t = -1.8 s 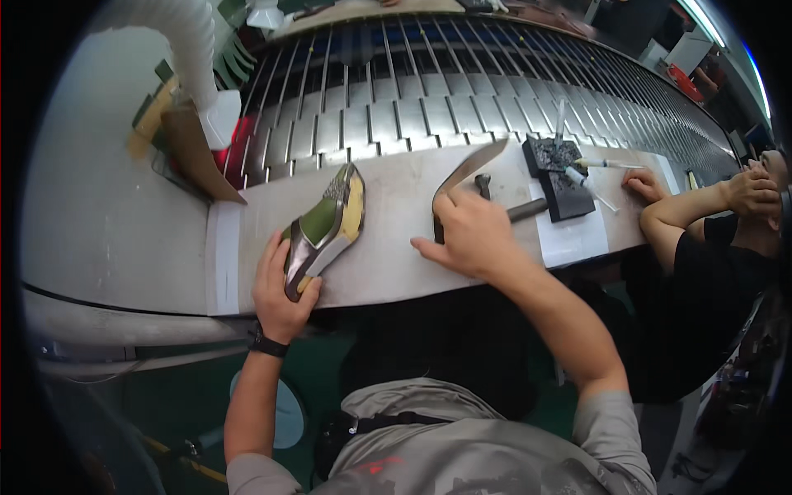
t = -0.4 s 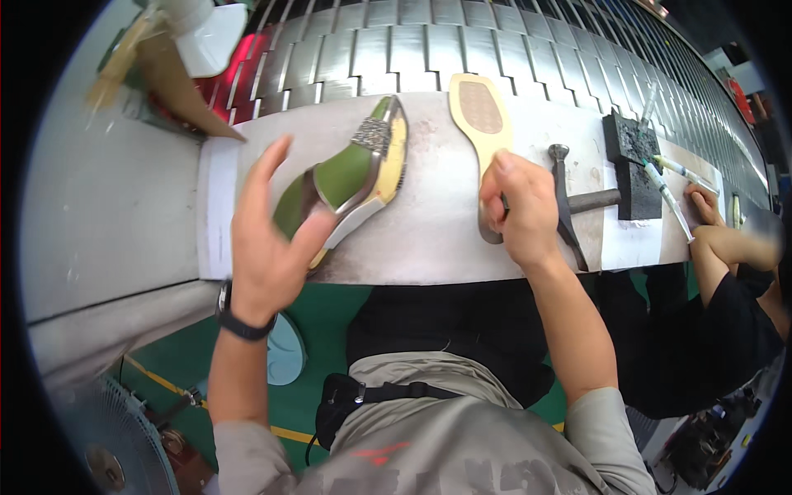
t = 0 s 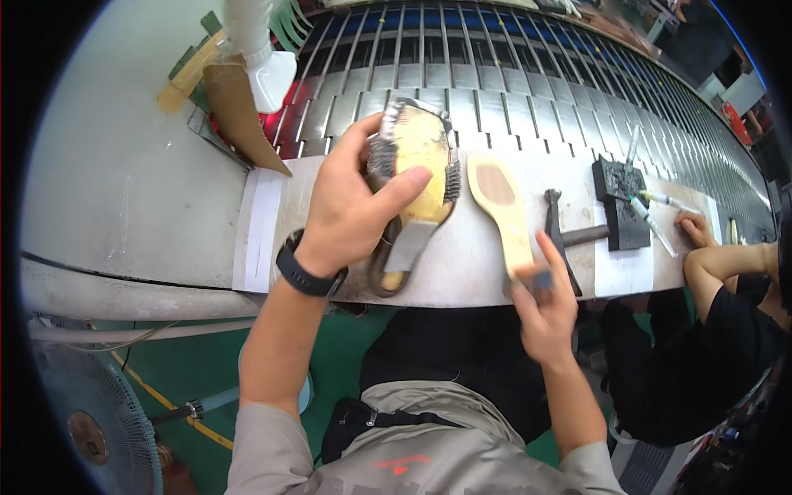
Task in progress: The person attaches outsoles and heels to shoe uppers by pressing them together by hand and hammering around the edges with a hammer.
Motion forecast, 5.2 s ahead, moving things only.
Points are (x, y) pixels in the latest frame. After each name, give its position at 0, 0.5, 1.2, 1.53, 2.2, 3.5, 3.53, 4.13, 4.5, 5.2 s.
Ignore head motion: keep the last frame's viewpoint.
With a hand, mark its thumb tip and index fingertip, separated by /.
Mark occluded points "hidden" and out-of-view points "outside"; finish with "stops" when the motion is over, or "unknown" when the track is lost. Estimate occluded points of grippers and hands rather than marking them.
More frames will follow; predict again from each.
green and silver shoe upper on a last: (411, 192) (410, 207) (406, 242) (411, 245) (430, 257) (447, 232) (446, 233) (426, 252) (387, 278) (398, 260)
tan outsole with silver heel: (509, 223) (514, 309) (453, 307) (446, 303) (454, 319) (508, 251) (508, 249) (483, 260) (361, 329) (357, 295)
left hand: (425, 173)/(396, 123) (391, 160)/(396, 134) (365, 267)/(444, 190) (415, 327)/(453, 202) (389, 237)/(467, 228) (458, 136)/(493, 120) (459, 136)/(492, 117) (432, 159)/(468, 146) (303, 222)/(346, 232) (364, 222)/(341, 189)
right hand: (514, 289)/(523, 265) (518, 319)/(509, 309) (457, 316)/(434, 337) (461, 322)/(436, 339) (458, 330)/(441, 350) (528, 228)/(487, 250) (529, 225)/(488, 248) (499, 266)/(462, 285) (393, 347)/(402, 349) (390, 305)/(413, 327)

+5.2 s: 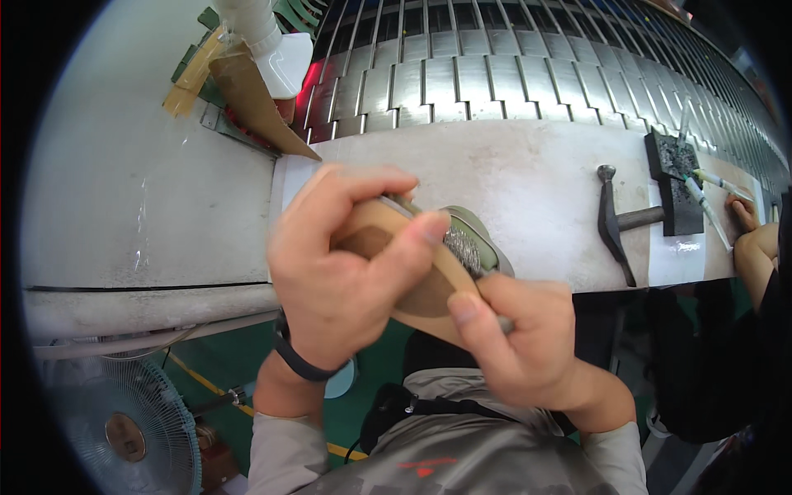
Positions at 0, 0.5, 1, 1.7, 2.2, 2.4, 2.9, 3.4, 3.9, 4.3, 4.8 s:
green and silver shoe upper on a last: (460, 247) (436, 209) (435, 196) (531, 251) (482, 262) (453, 256) (440, 253) (435, 255) (445, 248) (453, 252) (463, 252)
tan outsole with silver heel: (421, 282) (406, 240) (406, 223) (528, 235) (492, 277) (468, 277) (450, 267) (445, 270) (471, 242) (479, 248) (490, 248)
left hand: (426, 211)/(400, 178) (366, 122)/(378, 133) (363, 112)/(377, 120) (418, 163)/(464, 178) (459, 149)/(493, 191) (426, 166)/(485, 199) (389, 177)/(486, 206) (379, 177)/(481, 204) (407, 107)/(498, 152) (471, 131)/(494, 157) (486, 138)/(499, 152)
right hand: (453, 291)/(473, 311) (433, 267)/(457, 285) (440, 242)/(458, 270) (613, 227)/(600, 209) (500, 262)/(496, 193) (489, 292)/(478, 263) (471, 269)/(465, 246) (472, 272)/(461, 242) (478, 204)/(482, 171) (481, 201)/(481, 171) (479, 233)/(508, 234)

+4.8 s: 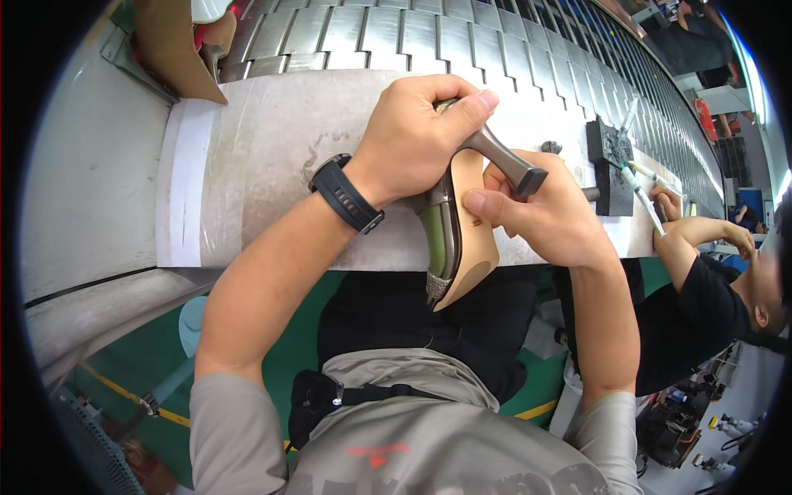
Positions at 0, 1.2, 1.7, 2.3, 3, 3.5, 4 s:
green and silver shoe upper on a last: (439, 217) (449, 220) (448, 215) (449, 216) (427, 171) (434, 166) (437, 161)
tan outsole with silver heel: (473, 213) (484, 207) (480, 213) (483, 206) (446, 209) stops
left hand: (490, 96)/(487, 113) (501, 98)/(493, 113) (490, 79)/(490, 112) (492, 82)/(489, 112) (401, 245)/(375, 190) (421, 212)/(408, 180) (424, 210)/(412, 178)
right hand: (465, 196)/(489, 199) (462, 185)/(482, 171) (461, 160)/(494, 160) (460, 227)/(479, 176) (462, 203)/(472, 136) (458, 205)/(471, 184) (457, 201)/(473, 192)

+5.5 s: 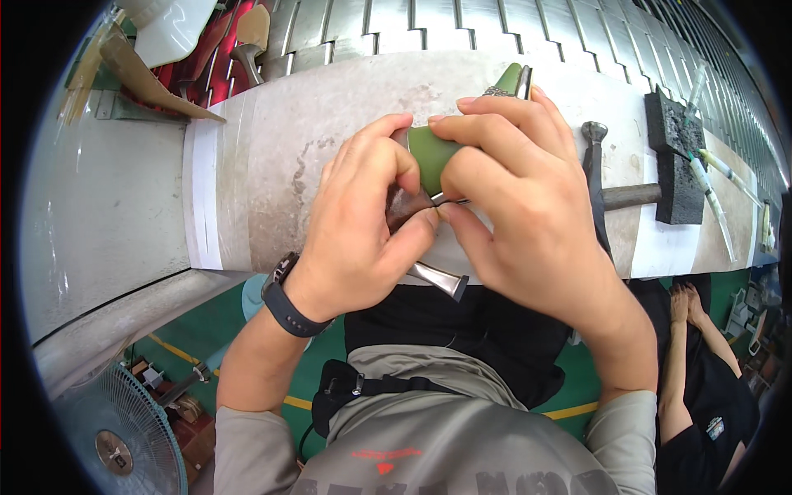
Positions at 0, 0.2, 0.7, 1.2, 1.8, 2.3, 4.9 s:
green and silver shoe upper on a last: (433, 161) (441, 161) (452, 155) (466, 175) (461, 178) (458, 175) (424, 180)
tan outsole with silver heel: (443, 210) (453, 212) (475, 202) (491, 212) (489, 209) (487, 199) (434, 222)
dark cobbler's hammer: (604, 198) (604, 198) (604, 198) (591, 213) (626, 144) (619, 153) (428, 333)
left hand: (421, 210)/(413, 170) (430, 205)/(422, 118) (446, 195)/(441, 113) (488, 209)/(491, 85) (475, 218)/(483, 96) (478, 220)/(483, 94) (455, 177)/(450, 120)
right hand: (468, 203)/(473, 181) (496, 199)/(473, 131) (540, 168)/(535, 93) (606, 208)/(583, 161) (582, 142)/(555, 125) (570, 148)/(559, 125) (406, 286)/(420, 251)

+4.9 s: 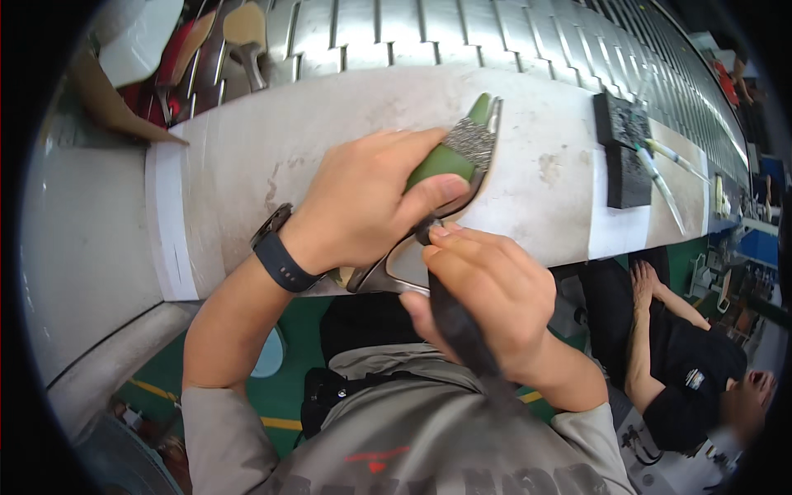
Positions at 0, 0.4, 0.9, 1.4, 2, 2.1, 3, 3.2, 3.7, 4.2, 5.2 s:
green and silver shoe upper on a last: (427, 186) (447, 181) (466, 134) (457, 252) (382, 309) (377, 255) (374, 246) stops
tan outsole with silver heel: (439, 223) (469, 206) (490, 163) (546, 243) (437, 287) (427, 246) (419, 243) (414, 244) (417, 247) (414, 238) (422, 249)
dark cobbler's hammer: (458, 319) (589, 205) (606, 156) (683, 462) (542, 395) (518, 355) (497, 395) (520, 359) (535, 322) (514, 194) (477, 149)
left hand: (458, 182)/(446, 130) (475, 205)/(458, 120) (497, 181)/(475, 66) (553, 262)/(611, 148) (466, 381)/(418, 375) (450, 323)/(421, 297) (447, 313)/(427, 307) (429, 314)/(431, 313) (429, 315)/(434, 314) (437, 319)/(442, 320) (407, 268)/(383, 166)
right hand: (424, 283)/(441, 248) (553, 177)/(541, 153) (613, 105)/(568, 92) outside/(664, 392) (525, 407)/(517, 354) (500, 355)/(493, 317) (453, 409)/(474, 359) (475, 393)/(485, 333) (520, 343)/(503, 298) (463, 225)/(449, 224) (435, 96)/(431, 143)

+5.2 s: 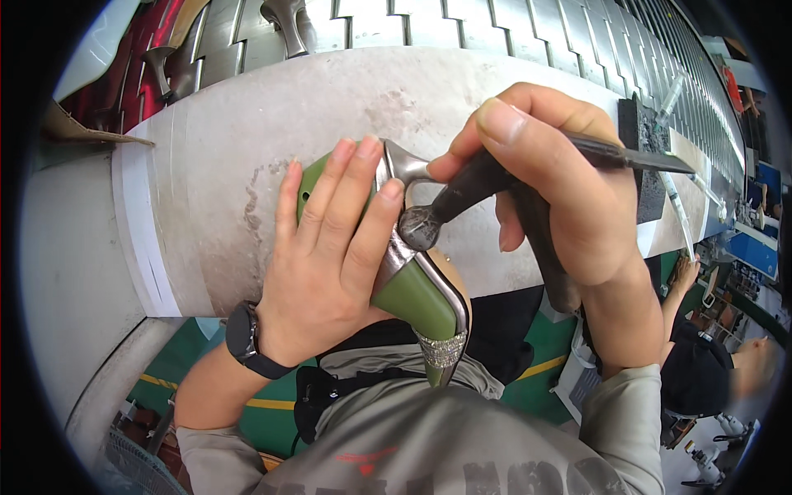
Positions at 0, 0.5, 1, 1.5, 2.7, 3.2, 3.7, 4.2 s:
green and silver shoe upper on a last: (390, 260) (399, 273) (398, 258) (405, 265) (407, 120) outside stops
tan outsole with silver heel: (441, 262) (446, 267) (453, 264) (453, 256) (506, 80) (552, 15) (548, 8) (548, 8)
dark cobbler's hammer: (526, 173) (543, 221) (564, 252) (617, 365) (585, 203) stops
second tan outsole with silver heel: (285, 17) (285, 17) (285, 17) (285, 17) (285, 17) outside (528, 33) (516, 38)
left hand: (420, 276)/(402, 172) (404, 295)/(402, 173) (411, 305)/(439, 243) (408, 310)/(452, 251) (176, 105)/(506, 69) outside (543, 22)/(512, 19) unknown
right hand: (487, 105)/(465, 153) (531, 175)/(497, 204) (566, 220)/(530, 233) (679, 402)/(655, 357) (489, 292)/(557, 274) outside (527, 56)/(530, 11) (529, 93)/(530, 80)

